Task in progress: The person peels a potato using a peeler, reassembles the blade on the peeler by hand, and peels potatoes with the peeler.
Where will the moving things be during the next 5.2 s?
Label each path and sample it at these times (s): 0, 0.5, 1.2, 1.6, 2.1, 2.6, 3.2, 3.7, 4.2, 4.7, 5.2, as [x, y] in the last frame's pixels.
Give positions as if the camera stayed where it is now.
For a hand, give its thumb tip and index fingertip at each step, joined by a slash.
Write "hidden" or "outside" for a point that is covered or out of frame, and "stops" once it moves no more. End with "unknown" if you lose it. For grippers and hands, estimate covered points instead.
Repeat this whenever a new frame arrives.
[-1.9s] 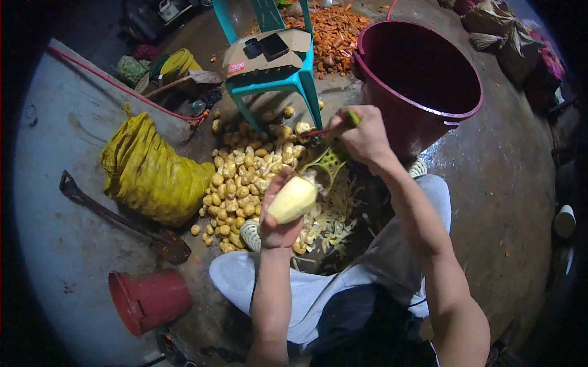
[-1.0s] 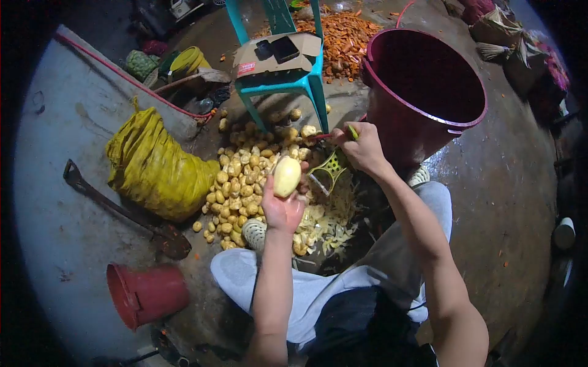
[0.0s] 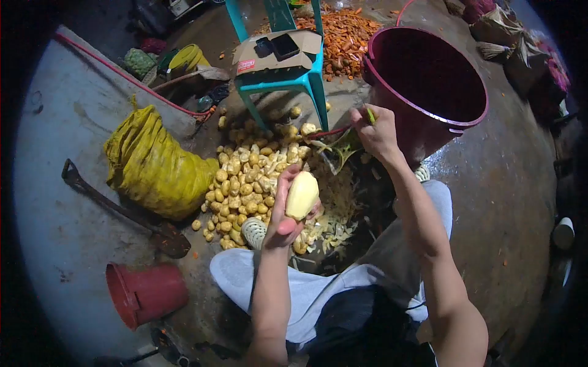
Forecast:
peeled potato: [302, 195] [306, 185] [319, 200] [311, 196] [310, 195] [311, 195] [317, 197] [318, 197] [315, 195] [316, 195] [309, 197]
green Y-shaped peeler: [342, 150] [327, 176] [334, 170] [331, 168] [337, 163] [328, 179] [329, 180] [343, 156] [334, 173] [330, 179] [341, 156]
small green-handled knife: [369, 115] [337, 135] [343, 131] [341, 129] [349, 120] [341, 135] [341, 138] [357, 116] [346, 127] [346, 134] [358, 117]
left hand: [287, 222]/[302, 167] [312, 207]/[302, 165] [321, 223]/[310, 174] [307, 220]/[306, 171] [294, 219]/[309, 174] [301, 213]/[309, 174] [314, 216]/[314, 172] [301, 225]/[319, 174] [309, 220]/[312, 172] [315, 220]/[313, 171] [301, 225]/[305, 170]
right hand: [351, 112]/[359, 124] [323, 137]/[332, 147] [337, 132]/[338, 132] [337, 135]/[336, 130] [343, 131]/[345, 131] [335, 139]/[344, 136] [337, 143]/[344, 137] [344, 128]/[350, 126] [339, 134]/[346, 136] [339, 143]/[344, 137] [342, 128]/[350, 127]

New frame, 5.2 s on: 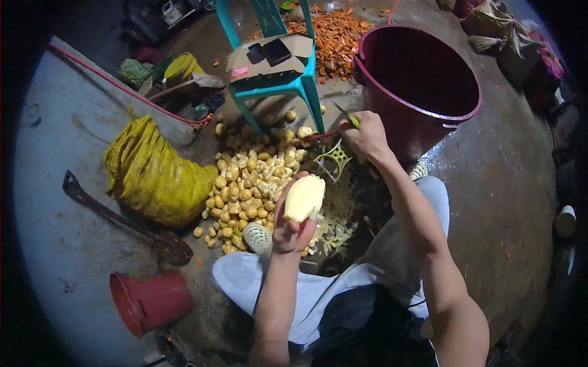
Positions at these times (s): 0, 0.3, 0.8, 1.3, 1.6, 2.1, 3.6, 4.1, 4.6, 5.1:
peeled potato: [304, 198] [303, 195] [300, 193] [296, 189] [289, 188] [284, 186] [287, 182] [285, 180] [288, 184] [278, 188]
green Y-shaped peeler: [335, 157] [334, 159] [323, 176] [324, 162] [336, 158] [332, 173] [317, 213] [320, 200] [317, 208] [331, 200]
small green-handled knife: [350, 117] [347, 117] [337, 132] [347, 128] [351, 119] [339, 134] [310, 191] [319, 159] [316, 176] [325, 164]
left hand: [297, 226]/[300, 172] [295, 223]/[299, 172] [290, 213]/[301, 173] [280, 214]/[298, 180] [277, 192]/[289, 171] [293, 190]/[288, 173] [306, 205]/[276, 166] [282, 199]/[276, 163] [291, 199]/[278, 172] [275, 205]/[272, 174]
right hand: [335, 130]/[343, 128] [338, 128]/[344, 124] [327, 144]/[328, 138] [333, 131]/[342, 131] [343, 120]/[356, 128] [332, 137]/[343, 140] [311, 195]/[317, 182] [317, 174]/[322, 167] [312, 186]/[315, 175] [315, 178]/[323, 175]

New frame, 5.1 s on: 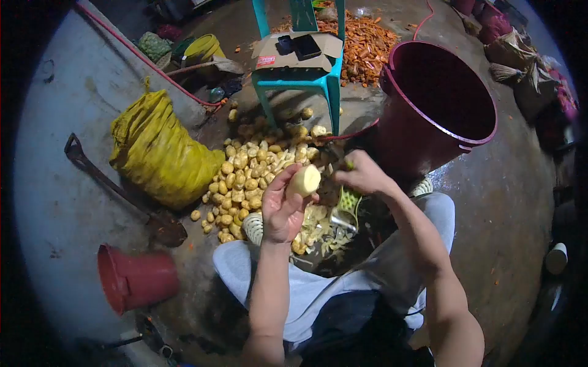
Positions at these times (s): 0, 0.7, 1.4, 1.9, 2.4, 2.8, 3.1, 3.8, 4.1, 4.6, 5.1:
peeled potato: [304, 182] [328, 197] [329, 191] [315, 182] [297, 182] [307, 186] [299, 181] [327, 186] [334, 192] [344, 205] [334, 205]
green Y-shaped peeler: [347, 202] [353, 184] [355, 166] [369, 161] [338, 205] [338, 205] [339, 205] [352, 178] [348, 181] [352, 188] [356, 164]
small green-handled knife: [347, 165] [373, 138] [390, 134] [397, 127] [333, 183] [326, 187] [341, 165] [361, 143] [359, 144] [356, 145] [370, 126]
left hand: [300, 198]/[299, 167] [333, 211]/[326, 179] [309, 204]/[326, 179] [296, 180]/[320, 170] [288, 175]/[296, 175] [290, 177]/[311, 184] [280, 177]/[297, 166] [320, 196]/[321, 167] [331, 204]/[329, 176] [348, 223]/[341, 182] [329, 228]/[334, 182]
right hand: [336, 177]/[343, 176] [359, 144]/[363, 144] [365, 129]/[373, 142] [373, 125]/[384, 139] [337, 190]/[342, 177] [324, 194]/[335, 181] [334, 179]/[345, 173] [343, 137]/[353, 160] [344, 136]/[356, 156] [347, 140]/[355, 147] [362, 127]/[367, 137]

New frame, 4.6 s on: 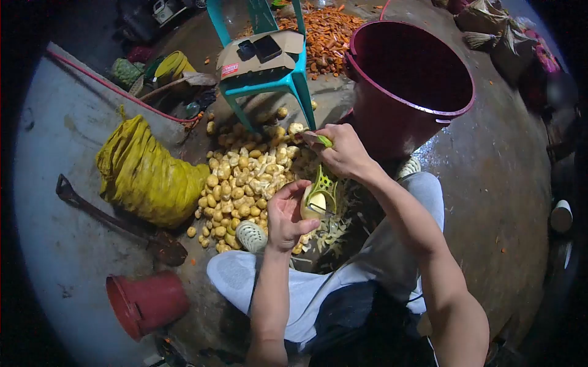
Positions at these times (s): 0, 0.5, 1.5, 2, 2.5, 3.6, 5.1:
peeled potato: [313, 204] [302, 206] [302, 201] [295, 202] [293, 199] [312, 213] [299, 206]
green Y-shaped peeler: [322, 184] [325, 159] [314, 187] [324, 161] [323, 175] [323, 189] [326, 166]
small green-handled knife: [320, 139] [332, 118] [322, 138] [337, 116] [332, 125] [327, 139] [338, 121]
left hand: [319, 221]/[308, 181] [300, 229]/[300, 182] [303, 223]/[296, 177] [296, 227]/[291, 178] [287, 221]/[289, 178] [312, 227]/[308, 185] [290, 228]/[295, 180]
right hand: [308, 137]/[320, 142] [323, 120]/[332, 129] [308, 133]/[317, 136] [327, 123]/[331, 121] [314, 125]/[328, 137] [315, 134]/[328, 139] [319, 119]/[333, 135]

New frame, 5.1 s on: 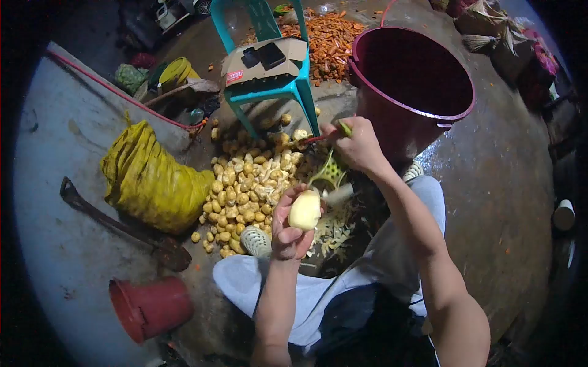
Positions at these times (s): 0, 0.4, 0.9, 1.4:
peeled potato: [305, 210] [304, 212] [295, 207] [294, 202]
left hand: [297, 231]/[301, 184] [295, 235]/[304, 190] [285, 227]/[296, 189] [283, 223]/[300, 184]

